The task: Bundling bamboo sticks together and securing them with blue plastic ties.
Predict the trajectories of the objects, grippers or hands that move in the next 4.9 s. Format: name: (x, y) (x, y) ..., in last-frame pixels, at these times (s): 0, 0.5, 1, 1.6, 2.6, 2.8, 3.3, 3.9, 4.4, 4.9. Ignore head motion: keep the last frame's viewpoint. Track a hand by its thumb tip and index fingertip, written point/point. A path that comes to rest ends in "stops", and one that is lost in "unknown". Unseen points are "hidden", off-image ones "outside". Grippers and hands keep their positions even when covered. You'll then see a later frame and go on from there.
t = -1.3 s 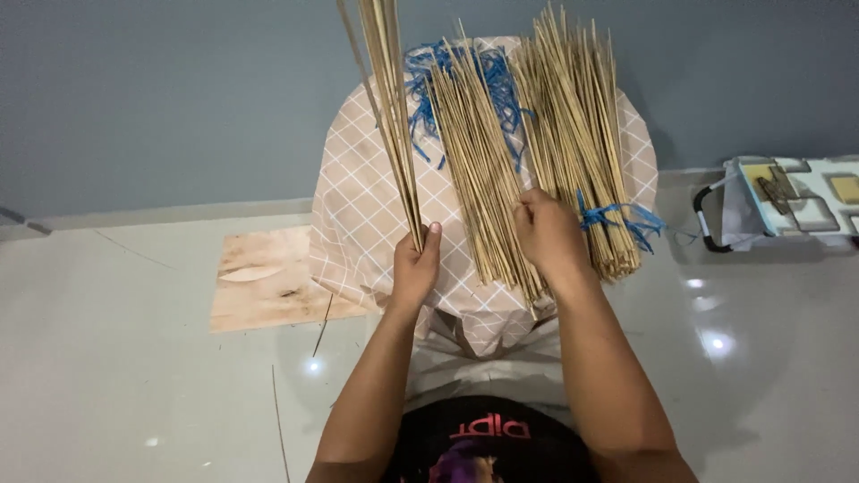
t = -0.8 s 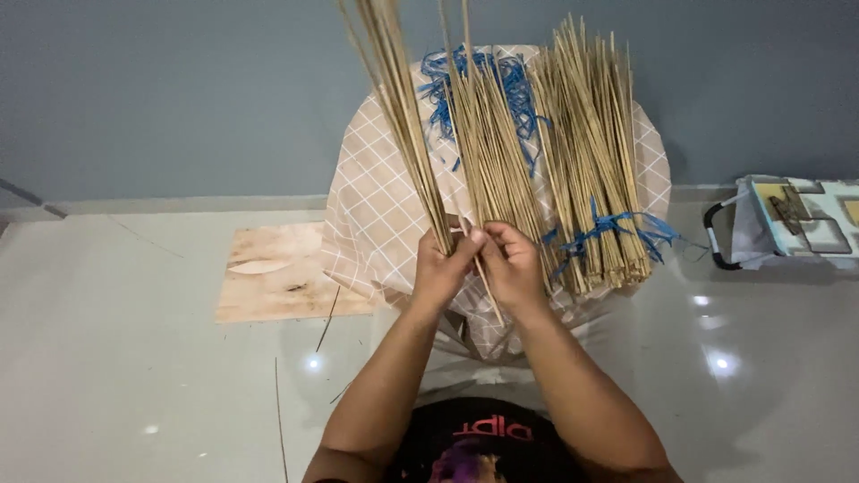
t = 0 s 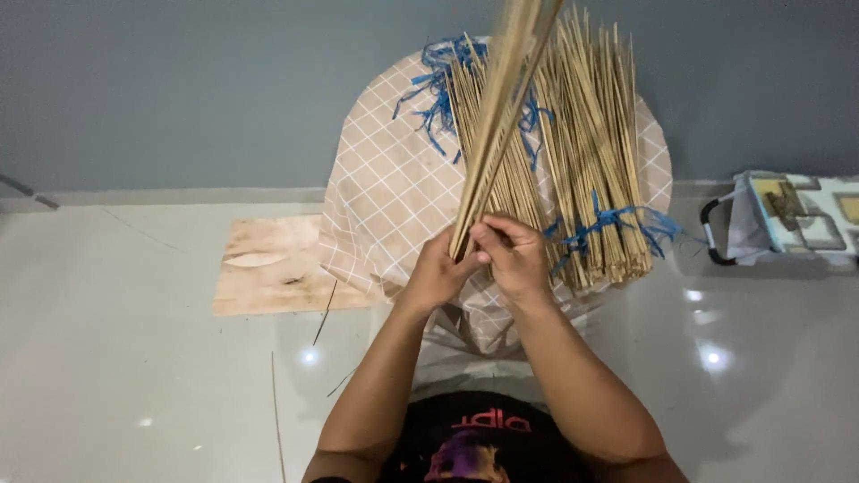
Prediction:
handful of bamboo sticks: (499, 114) (639, 119) (533, 97) (518, 127) (251, 186) (265, 206) (291, 255) (253, 179) (243, 193) (253, 214)
left hand: (496, 256)/(480, 245) (484, 253)/(470, 238) (479, 267)/(441, 216) (476, 279)/(480, 263) (390, 228)/(405, 264) (383, 224)/(398, 258) (397, 233)/(418, 272) (404, 248)/(406, 290) (412, 247)/(411, 286) (393, 276)/(396, 317)
right hand: (476, 225)/(477, 220) (487, 198)/(485, 211) (468, 194)/(472, 211) (461, 223)/(455, 236) (453, 300)/(456, 292) (456, 290)/(455, 278) (522, 251)/(489, 238) (452, 318)/(448, 334) (455, 312)/(457, 323) (440, 335)/(452, 355)

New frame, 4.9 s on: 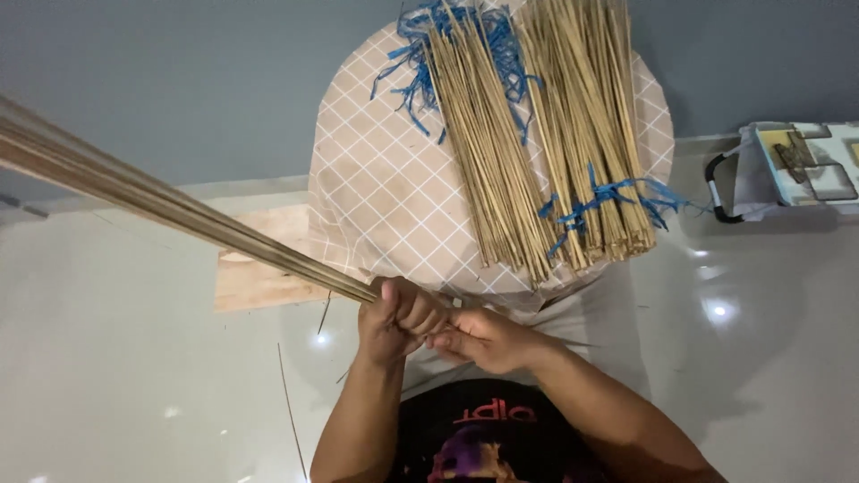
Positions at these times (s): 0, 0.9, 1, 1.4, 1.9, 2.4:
handful of bamboo sticks: (221, 231) (335, 252) (340, 265) (340, 265) (328, 262) (424, 283)
blue plastic tie: hidden hidden hidden (402, 94) (443, 143) (520, 236)
left hand: (379, 281)/(388, 321) (430, 200)/(415, 211) (432, 202)/(423, 213) (437, 208)/(423, 215) (424, 201)/(412, 215) (505, 265)/(495, 246)
right hand: (436, 337)/(450, 356) (440, 136)/(449, 145) (440, 85)/(438, 87) (416, 75)/(416, 76) unknown

